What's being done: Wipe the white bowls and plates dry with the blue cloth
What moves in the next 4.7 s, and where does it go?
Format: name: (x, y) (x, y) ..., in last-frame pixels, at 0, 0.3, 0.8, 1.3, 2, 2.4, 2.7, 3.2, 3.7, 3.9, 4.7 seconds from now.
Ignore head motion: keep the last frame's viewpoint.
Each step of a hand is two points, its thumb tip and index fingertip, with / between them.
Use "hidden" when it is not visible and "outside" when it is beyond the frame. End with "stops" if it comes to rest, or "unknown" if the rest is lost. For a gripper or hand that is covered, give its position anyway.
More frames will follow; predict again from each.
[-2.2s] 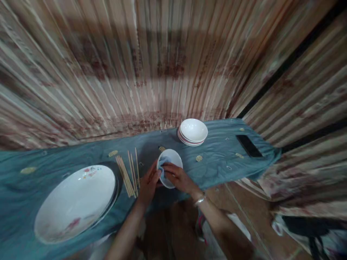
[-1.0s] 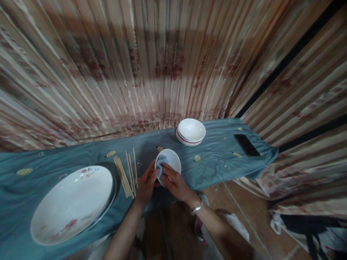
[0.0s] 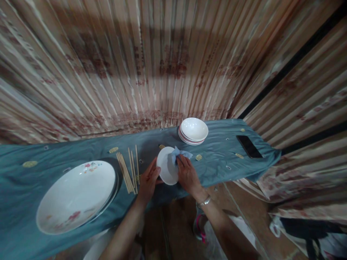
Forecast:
light blue cloth: (179, 155) (176, 166) (165, 165) (169, 164) (165, 177) (166, 180) (163, 164) (171, 150) (180, 164) (179, 165) (164, 160)
left hand: (161, 166)/(157, 158) (162, 167)/(159, 158) (162, 167)/(159, 158) (162, 167)/(159, 158) (159, 167)/(158, 159) (157, 165)/(158, 159) (159, 167)/(161, 159) (166, 172)/(160, 158) (165, 170)/(158, 158) (164, 169)/(157, 158) (165, 171)/(160, 158)
right hand: (178, 169)/(174, 162) (177, 180)/(172, 177) (164, 176)/(155, 169) (169, 174)/(167, 177) (165, 186)/(163, 183) (166, 186)/(163, 182) (162, 167)/(161, 159) (173, 151)/(171, 150) (183, 165)/(181, 166) (181, 172)/(179, 173) (165, 165)/(161, 159)

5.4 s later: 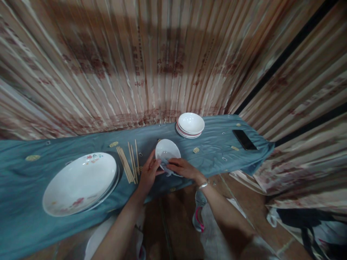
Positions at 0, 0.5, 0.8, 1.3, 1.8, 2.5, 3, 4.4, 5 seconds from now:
small white bowl with pink flowers: (168, 155) (165, 154) (163, 154) (159, 152) (161, 158) (153, 157) stops
light blue cloth: (167, 166) (169, 169) (168, 164) (181, 149) (165, 148) (164, 144) (157, 147) (154, 151) (166, 150)
left hand: (161, 158)/(155, 150) (156, 157)/(144, 151) (163, 166)/(162, 155) (162, 162)/(164, 163) (154, 157)/(155, 160) (144, 156)/(150, 156) (146, 158)/(148, 159) (140, 158)/(143, 156) (140, 156)/(146, 155)
right hand: (166, 166)/(166, 171) (168, 172)/(167, 173) (171, 169)/(170, 171) (181, 151)/(177, 150) (160, 169)/(156, 152) (165, 149)/(162, 140) (150, 163)/(147, 148) (147, 170)/(143, 154) (166, 149)/(162, 142)

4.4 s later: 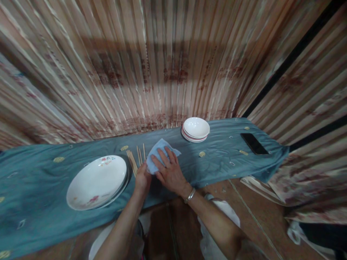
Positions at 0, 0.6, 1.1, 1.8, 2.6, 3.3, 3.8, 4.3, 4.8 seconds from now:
light blue cloth: (160, 154) (172, 154) (175, 149) (161, 155) (173, 154) (162, 151) (169, 152) (168, 157) (168, 161)
left hand: (148, 160)/(151, 159) (148, 159)/(153, 158) (159, 164)/(157, 160) (157, 163)/(157, 160) (152, 161)/(152, 161) (153, 162)/(153, 162) (149, 160)/(152, 162) (149, 158)/(154, 154) (149, 156)/(153, 151)
right hand: (155, 172)/(151, 157) (172, 152)/(169, 146) (176, 150)/(174, 141) (158, 168)/(153, 154) (173, 152)/(169, 146) (161, 167)/(158, 150) (169, 153)/(165, 146) unknown

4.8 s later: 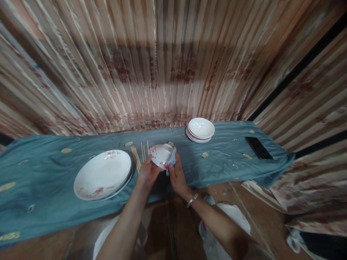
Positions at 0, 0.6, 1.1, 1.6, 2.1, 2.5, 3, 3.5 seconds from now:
small white bowl with pink flowers: (161, 156) (162, 156) (168, 157) stops
light blue cloth: (171, 159) (165, 155) (172, 154) (173, 157) (170, 164) (175, 158) stops
left hand: (153, 152)/(157, 148) (157, 154)/(158, 153) (163, 156)/(162, 155) (158, 155)/(158, 153) (156, 154)/(157, 152) (162, 154)/(163, 153) (157, 153)/(157, 152) (160, 154)/(160, 153)
right hand: (170, 165)/(174, 152) (166, 171)/(159, 158) (177, 155)/(174, 145) (178, 159)/(178, 150) (177, 169)/(176, 155) (179, 162)/(177, 149) (180, 167)/(175, 154) (179, 164)/(175, 152)

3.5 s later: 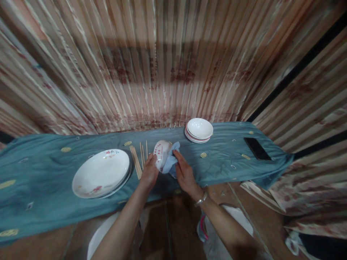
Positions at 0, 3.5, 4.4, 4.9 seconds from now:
small white bowl with pink flowers: (164, 156) (166, 154) (172, 157) (164, 156)
light blue cloth: (171, 159) (169, 165) (176, 148) (179, 150)
left hand: (158, 154)/(158, 153) (160, 153)/(160, 152) (166, 159)/(168, 158) (154, 152)/(156, 150)
right hand: (177, 164)/(173, 152) (176, 169)/(171, 156) (177, 142)/(171, 140) (175, 148)/(171, 149)

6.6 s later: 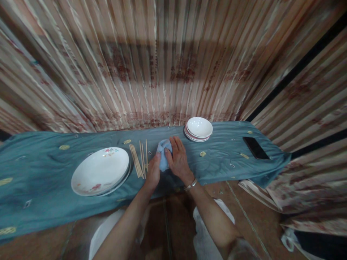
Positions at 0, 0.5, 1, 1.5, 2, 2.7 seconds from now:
small white bowl with pink flowers: (167, 157) (171, 155) (161, 155) (159, 154) stops
light blue cloth: (164, 153) (178, 147) (177, 148) (174, 146) (166, 151) (167, 154)
left hand: (160, 152)/(164, 153) (166, 154)/(166, 161) (150, 149)/(156, 146) (148, 150)/(154, 147) (148, 150)/(152, 148) (148, 150)/(151, 149)
right hand: (166, 150)/(169, 139) (181, 143)/(174, 145) (178, 146)/(176, 144) (175, 147)/(175, 141) (169, 162)/(163, 153) (171, 163)/(164, 156)

